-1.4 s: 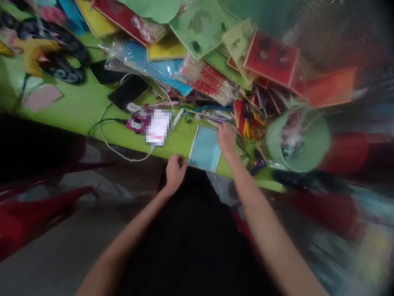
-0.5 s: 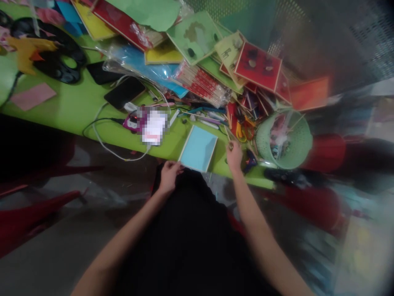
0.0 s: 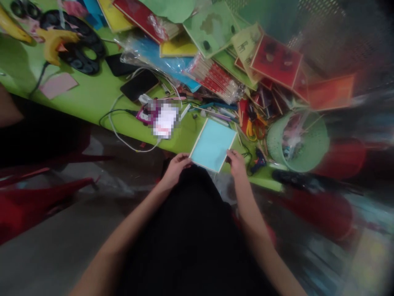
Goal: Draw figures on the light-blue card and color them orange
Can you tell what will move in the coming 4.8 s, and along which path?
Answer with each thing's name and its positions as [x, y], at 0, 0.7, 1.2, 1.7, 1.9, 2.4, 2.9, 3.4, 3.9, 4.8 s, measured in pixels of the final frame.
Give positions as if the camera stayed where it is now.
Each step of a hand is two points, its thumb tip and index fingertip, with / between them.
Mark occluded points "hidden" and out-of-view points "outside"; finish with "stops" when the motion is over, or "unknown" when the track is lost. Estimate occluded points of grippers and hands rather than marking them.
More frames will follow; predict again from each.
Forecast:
thin wooden stick: hidden hidden hidden hidden hidden [233, 130] [214, 129] stops
left hand: [192, 158]/[190, 157] [198, 147]/[197, 151] [203, 137]/[200, 140] [200, 138]/[199, 136] [198, 139]/[199, 137] [201, 139]/[206, 131] [203, 139]/[207, 130] stops
right hand: [226, 149]/[227, 155] [234, 156]/[238, 162] [236, 149]/[237, 151] [226, 146]/[227, 149] [231, 143]/[231, 141] [239, 137]/[236, 136] [221, 134]/[220, 134] [219, 131]/[216, 132] [221, 131]/[217, 131] [226, 131]/[224, 132]

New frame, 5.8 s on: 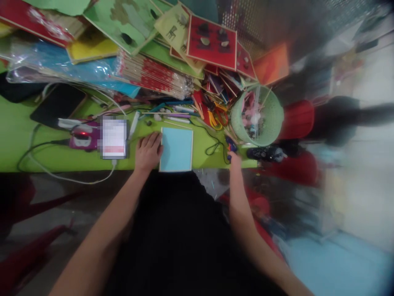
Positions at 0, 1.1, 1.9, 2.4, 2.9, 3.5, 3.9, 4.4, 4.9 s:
small blue glue gun: [231, 146] [182, 133] [179, 131] [179, 131] [179, 132] [181, 131] stops
right hand: [228, 150]/[230, 152] [178, 138]/[181, 141] [173, 136]/[179, 140] [173, 136]/[179, 141] [173, 137]/[180, 142] [174, 136]/[181, 142] [178, 137]/[184, 141] stops

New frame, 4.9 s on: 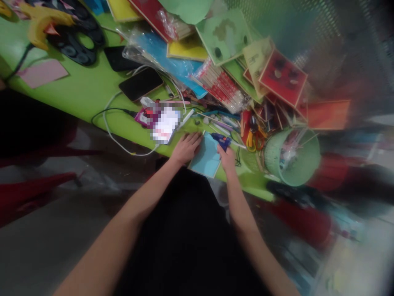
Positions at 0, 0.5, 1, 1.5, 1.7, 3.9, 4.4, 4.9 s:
small blue glue gun: [223, 141] [228, 144] [227, 144] [227, 145] [227, 144] hidden [232, 146] [232, 147]

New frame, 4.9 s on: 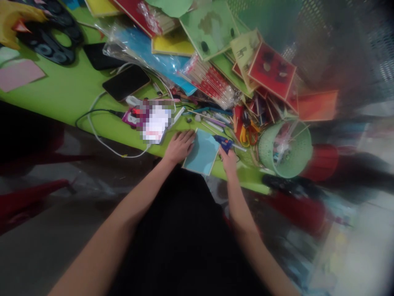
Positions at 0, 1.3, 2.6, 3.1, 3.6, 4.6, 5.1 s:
small blue glue gun: [225, 143] [228, 146] [231, 147] [231, 146] [231, 146] [231, 148] [249, 159]
right hand: [220, 146]/[218, 151] [223, 149]/[222, 155] [226, 150]/[224, 156] [225, 150]/[224, 155] [226, 150]/[225, 154] [226, 151]/[227, 156] [247, 159]/[241, 162]

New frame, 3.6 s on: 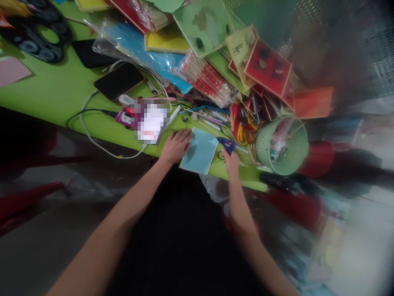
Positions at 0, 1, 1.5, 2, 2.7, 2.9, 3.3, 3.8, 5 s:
small blue glue gun: [228, 145] [228, 146] [246, 157] [251, 163] [248, 162] stops
right hand: [223, 149]/[222, 153] [223, 150]/[224, 154] [245, 157]/[239, 160] [251, 165]/[244, 170] [218, 132]/[215, 131] [216, 130]/[212, 132] [216, 129]/[213, 130] [212, 132]/[212, 134] [211, 128]/[209, 129]

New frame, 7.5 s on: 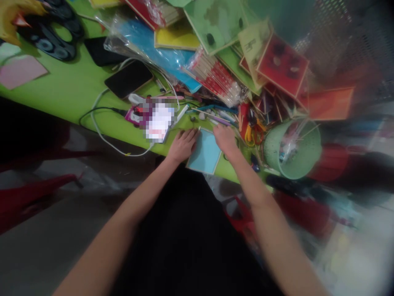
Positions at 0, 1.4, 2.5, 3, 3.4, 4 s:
right hand: [218, 130]/[215, 132] [220, 148]/[223, 138] [220, 146]/[223, 136] stops

